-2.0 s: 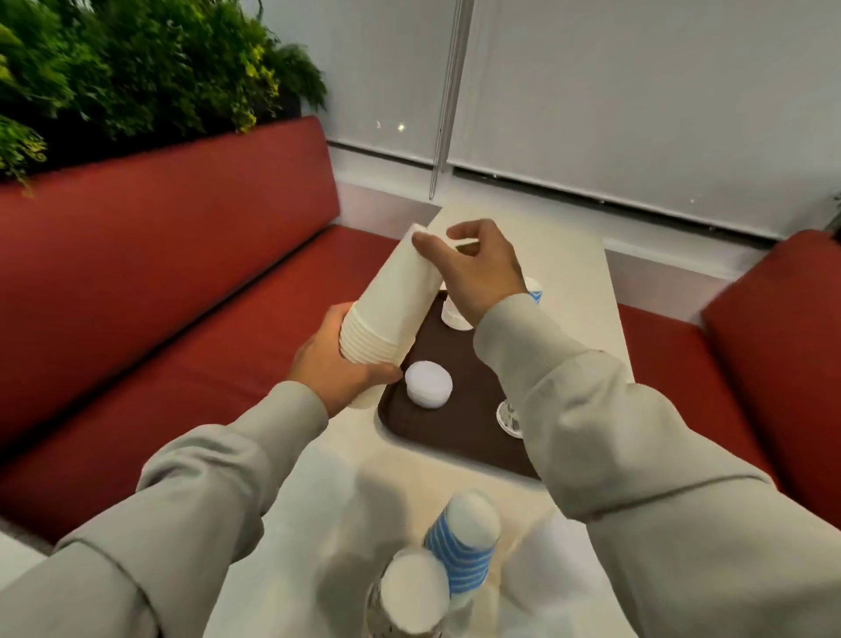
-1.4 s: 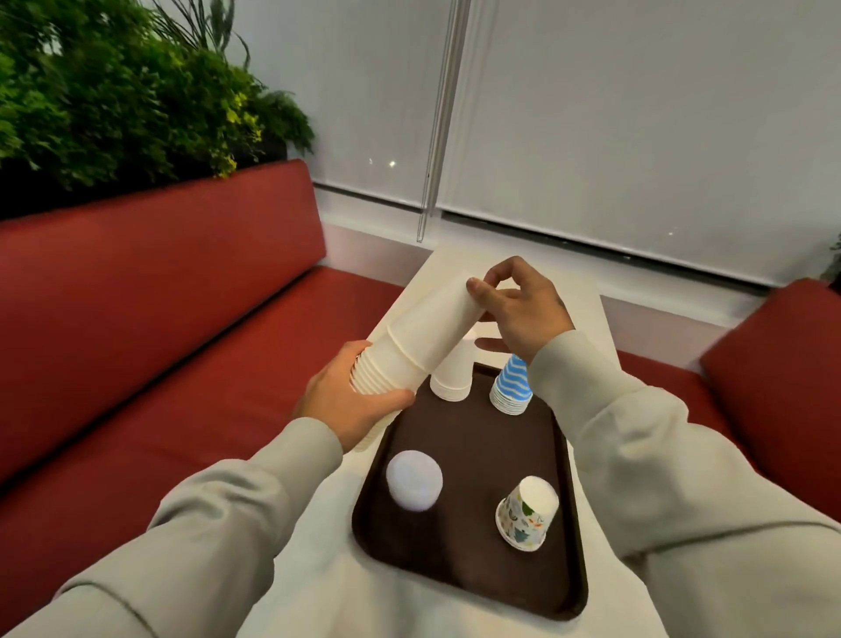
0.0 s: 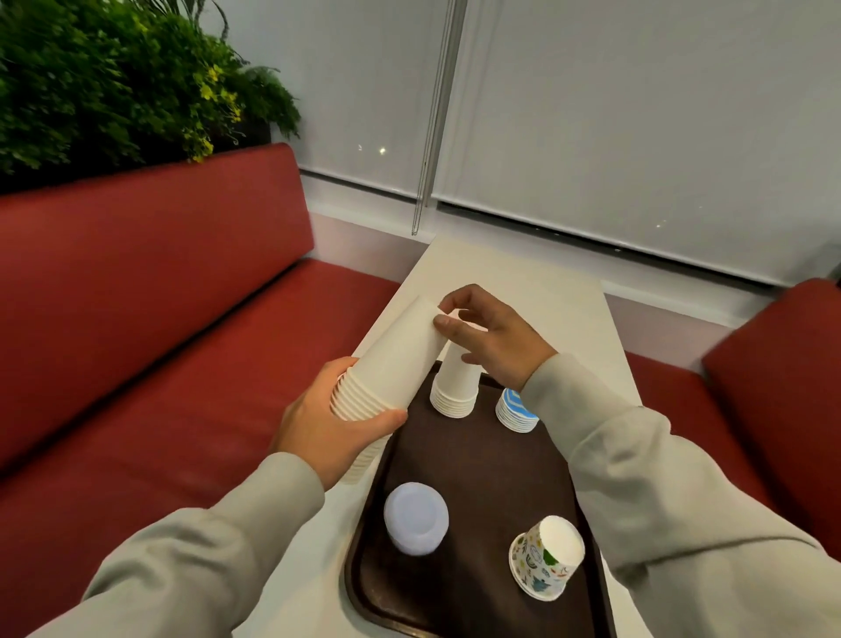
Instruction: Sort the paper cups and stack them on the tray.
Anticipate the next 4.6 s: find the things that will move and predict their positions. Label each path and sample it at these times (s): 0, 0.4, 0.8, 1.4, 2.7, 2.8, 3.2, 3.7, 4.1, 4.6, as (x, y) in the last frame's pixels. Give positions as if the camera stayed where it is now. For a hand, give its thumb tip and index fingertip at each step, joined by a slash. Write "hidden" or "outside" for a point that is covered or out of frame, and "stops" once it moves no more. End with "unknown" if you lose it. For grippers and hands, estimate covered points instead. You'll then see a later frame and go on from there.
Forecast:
stack of white paper cups: (384, 381) (394, 373) (381, 391) (340, 403) (404, 418) (394, 429) (357, 407) (361, 404) (394, 396) (412, 394)
white paper cup: (399, 353) (413, 346) (424, 336) (482, 316) (468, 366) (468, 366) (468, 366) hidden hidden hidden
white paper cup: hidden hidden hidden (349, 362) (430, 353) (444, 333) (491, 305) (464, 363) stops
white paper cup: hidden hidden hidden hidden hidden hidden (366, 365) (370, 367) (403, 360) (423, 358)
left hand: (401, 412)/(363, 366) (410, 407)/(372, 363) (407, 406)/(368, 373) (360, 420)/(332, 408) (419, 429)/(393, 428) (414, 432)/(387, 427) (380, 434)/(351, 412) (381, 440)/(348, 412) (415, 425)/(385, 409) (431, 420)/(399, 401)
right hand: (433, 311)/(436, 311) (449, 307)/(457, 309) (459, 298)/(465, 299) (503, 284)/(502, 287) (466, 321)/(471, 320) (482, 309)/(487, 305) (521, 281)/(517, 285) (491, 335)/(474, 318) (446, 324)/(446, 323) (466, 324)/(463, 323)

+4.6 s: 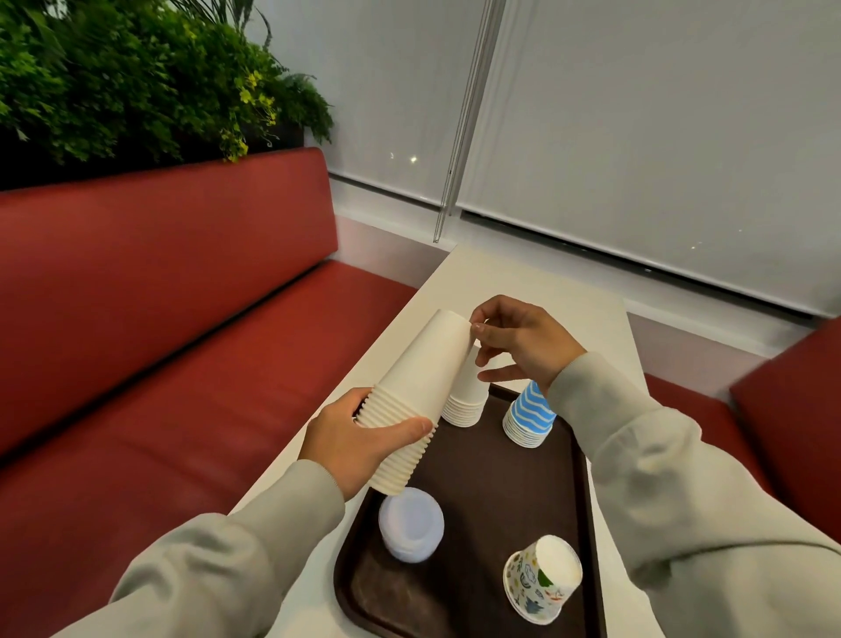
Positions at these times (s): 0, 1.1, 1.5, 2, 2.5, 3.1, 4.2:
stack of white paper cups: (411, 397) (348, 413) (349, 412) (388, 397) (379, 418) (353, 417) (369, 422)
white paper cup: (426, 362) (510, 302) (474, 351) (469, 372) (469, 372) hidden hidden
white paper cup: hidden (361, 380) (362, 378) (402, 366) (458, 322) (476, 349) (471, 363)
white paper cup: hidden hidden hidden hidden hidden (363, 383) (494, 292)
left hand: (427, 424)/(399, 403) (365, 435)/(337, 424) (367, 436)/(338, 421) (408, 429)/(370, 396) (394, 443)/(366, 419) (369, 441)/(339, 418) (388, 446)/(357, 421)
right hand: (472, 331)/(469, 329) (547, 282)/(538, 282) (502, 329)/(494, 329) (443, 340)/(439, 335) (506, 302)/(507, 299) (499, 326)/(492, 329) (540, 273)/(539, 274)

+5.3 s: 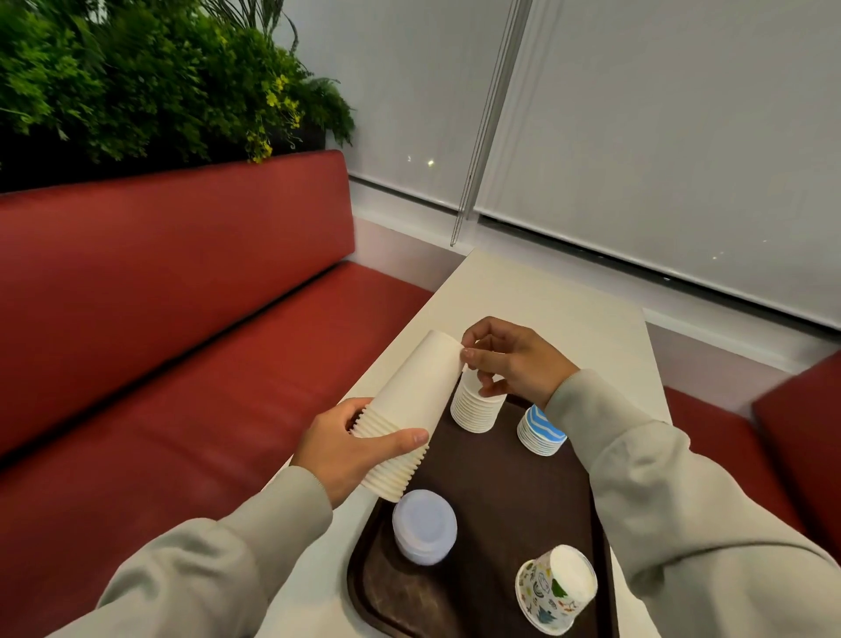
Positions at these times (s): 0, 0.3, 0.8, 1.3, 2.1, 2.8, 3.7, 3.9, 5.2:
stack of white paper cups: (407, 413) (401, 438) (389, 424) (389, 415) (420, 419) (410, 428) (386, 410) (409, 411) (380, 411)
white paper cup: (420, 380) (454, 356) (529, 303) (493, 359) (500, 368) (500, 368) hidden hidden hidden
white paper cup: hidden hidden (401, 395) (401, 386) (434, 392) (460, 356) (492, 359) (494, 357) hidden
white paper cup: hidden hidden hidden hidden hidden hidden (401, 385) (425, 384) (498, 349)
left hand: (428, 441)/(397, 410) (416, 453)/(399, 429) (400, 451)/(381, 426) (398, 444)/(377, 415) (432, 455)/(408, 412) (420, 444)/(407, 421) (393, 438)/(375, 409) (414, 440)/(397, 409) (386, 437)/(363, 405)
right hand: (462, 354)/(462, 352) (499, 339)/(501, 331) (565, 278)/(560, 280) (524, 347)/(507, 333) (509, 332)/(508, 331) (508, 330)/(508, 329) (501, 340)/(497, 323) (470, 352)/(463, 360) (527, 327)/(518, 321)

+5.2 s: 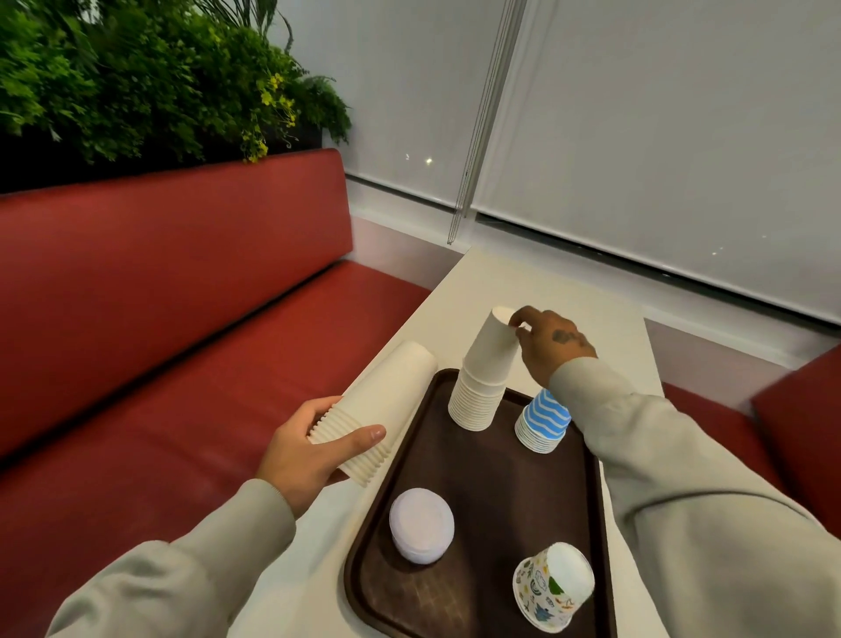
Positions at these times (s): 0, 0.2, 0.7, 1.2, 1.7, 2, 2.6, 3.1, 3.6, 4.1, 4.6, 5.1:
stack of white paper cups: (374, 409) (384, 404) (401, 404) (376, 415) (383, 410) (391, 395) (405, 405) (413, 400) (376, 398) (376, 389) (400, 385) (377, 389)
white paper cup: (390, 388) (400, 383) (418, 382) (515, 284) (488, 349) (490, 351) (490, 351) (490, 351) (490, 351) hidden hidden hidden
white paper cup: hidden hidden hidden (391, 394) (400, 396) (407, 379) (422, 390) (434, 377) (517, 295) (490, 345) stops
white paper cup: hidden hidden hidden hidden hidden hidden hidden hidden (392, 383) (392, 371) (418, 368) (531, 294)
left hand: (380, 436)/(358, 404) (388, 429)/(367, 400) (407, 433)/(387, 401) (375, 437)/(366, 424) (377, 431)/(352, 405) (386, 415)/(362, 390) (405, 427)/(374, 397) (419, 417)/(386, 396) (363, 406)/(348, 398) (362, 394)/(352, 388) (384, 394)/(375, 389) (356, 384)/(355, 387)
right hand: (523, 324)/(513, 318) (497, 333)/(491, 328) (466, 359)/(464, 357) (566, 264)/(561, 263) (524, 337)/(508, 321) (484, 339)/(480, 345) (488, 351)/(486, 355) (483, 349)/(483, 348) (546, 266)/(543, 269) (498, 327)/(494, 313) (470, 350)/(470, 346) (571, 270)/(563, 271)

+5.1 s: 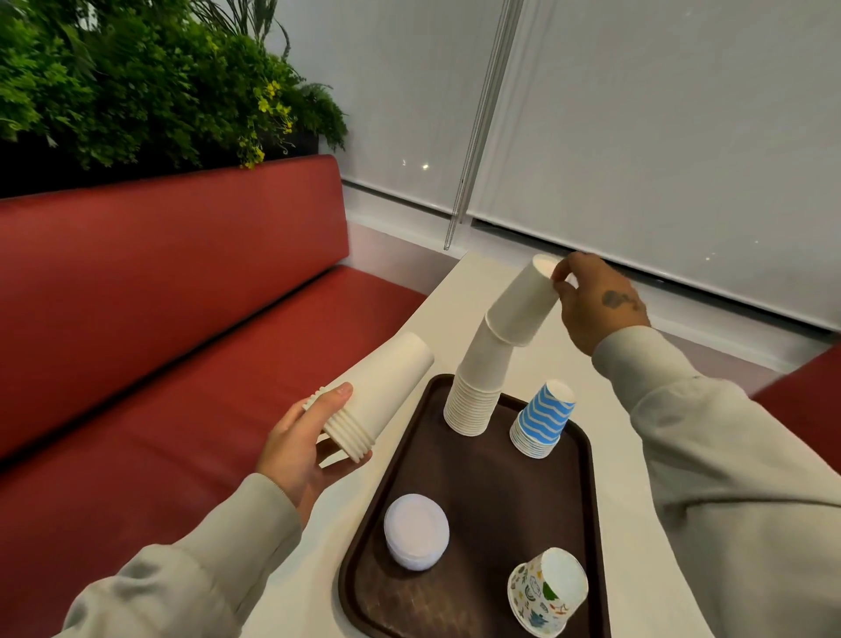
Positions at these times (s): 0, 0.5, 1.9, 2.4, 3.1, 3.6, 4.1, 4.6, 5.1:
stack of white paper cups: (372, 395) (373, 399) (360, 394) (366, 396) (396, 390) (379, 396) (370, 394) (404, 393) (379, 387)
white paper cup: (524, 300) (484, 350) (488, 357) hidden hidden hidden hidden hidden hidden
white paper cup: (384, 381) (383, 386) (516, 288) (493, 337) (491, 344) (491, 344) hidden hidden hidden
white paper cup: hidden hidden (371, 385) (376, 386) (408, 382) (532, 275) (488, 345) (496, 342) (496, 342)
white paper cup: hidden hidden hidden hidden hidden (388, 390) (378, 389) (417, 388) (515, 266)
left hand: (351, 391)/(350, 394) (353, 396)/(351, 394) (337, 403)/(328, 394) (338, 399)/(332, 392) (376, 410)/(363, 387) (351, 407)/(344, 392) (342, 407)/(335, 388) (377, 404)/(366, 385) (350, 399)/(346, 387)
right hand: (564, 276)/(556, 277) (504, 351)/(495, 314) (561, 271)/(556, 271) (529, 328)/(516, 309) (462, 360)/(463, 361) (580, 247)/(577, 249) (512, 343)/(502, 314) (464, 358)/(465, 362) (569, 246)/(567, 247)

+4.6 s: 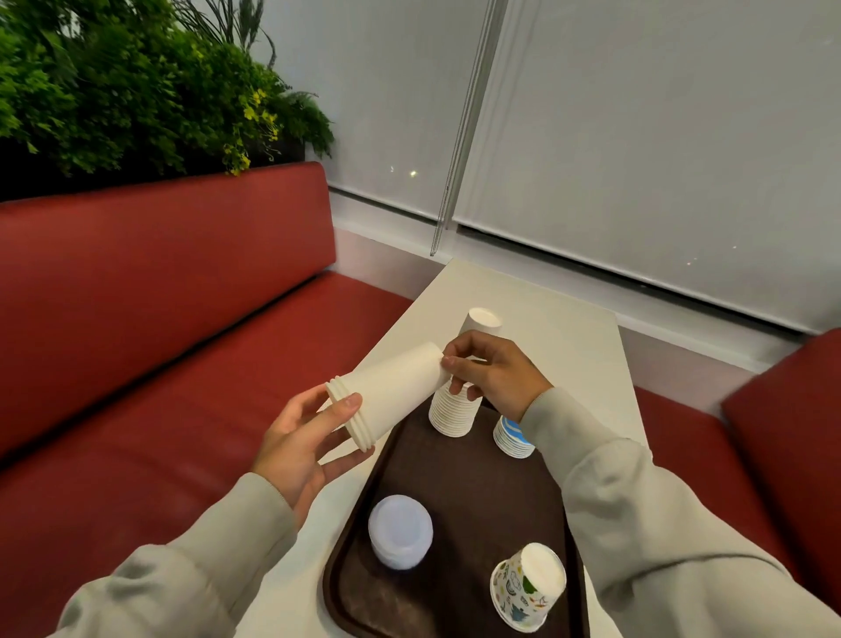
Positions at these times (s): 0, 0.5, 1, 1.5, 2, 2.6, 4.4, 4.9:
stack of white paper cups: (385, 393) (361, 389) (349, 383) (381, 378) (411, 368) (500, 290) (462, 565) (462, 565)
white paper cup: (396, 388) (490, 271) (475, 332) (474, 340) (474, 340) (474, 340) hidden hidden
left hand: (358, 405)/(349, 387) (332, 401)/(329, 390) (318, 394)/(317, 383) (351, 389)/(348, 377) (392, 397)/(373, 376) (334, 395)/(334, 390) outside unknown
right hand: (444, 360)/(445, 364) (542, 252)/(541, 252) (501, 314)/(494, 309) (448, 325)/(450, 340) (424, 343)/(450, 337) (492, 278)/(528, 259) outside outside

